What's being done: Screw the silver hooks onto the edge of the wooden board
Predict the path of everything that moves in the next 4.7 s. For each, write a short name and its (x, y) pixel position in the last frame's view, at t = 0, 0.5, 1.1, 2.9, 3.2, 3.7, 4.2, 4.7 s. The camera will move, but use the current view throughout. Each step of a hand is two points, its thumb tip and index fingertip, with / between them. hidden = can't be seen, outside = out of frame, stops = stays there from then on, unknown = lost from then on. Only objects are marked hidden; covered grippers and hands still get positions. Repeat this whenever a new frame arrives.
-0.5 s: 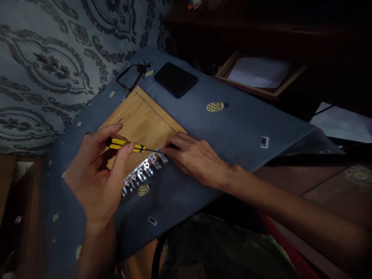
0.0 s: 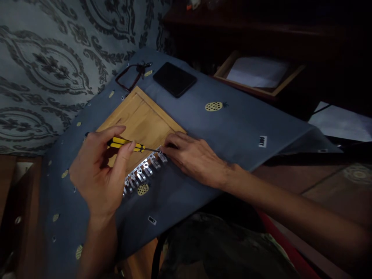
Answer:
left hand: (133, 141)/(125, 127) (129, 147)/(125, 133) (127, 145)/(121, 126) unknown

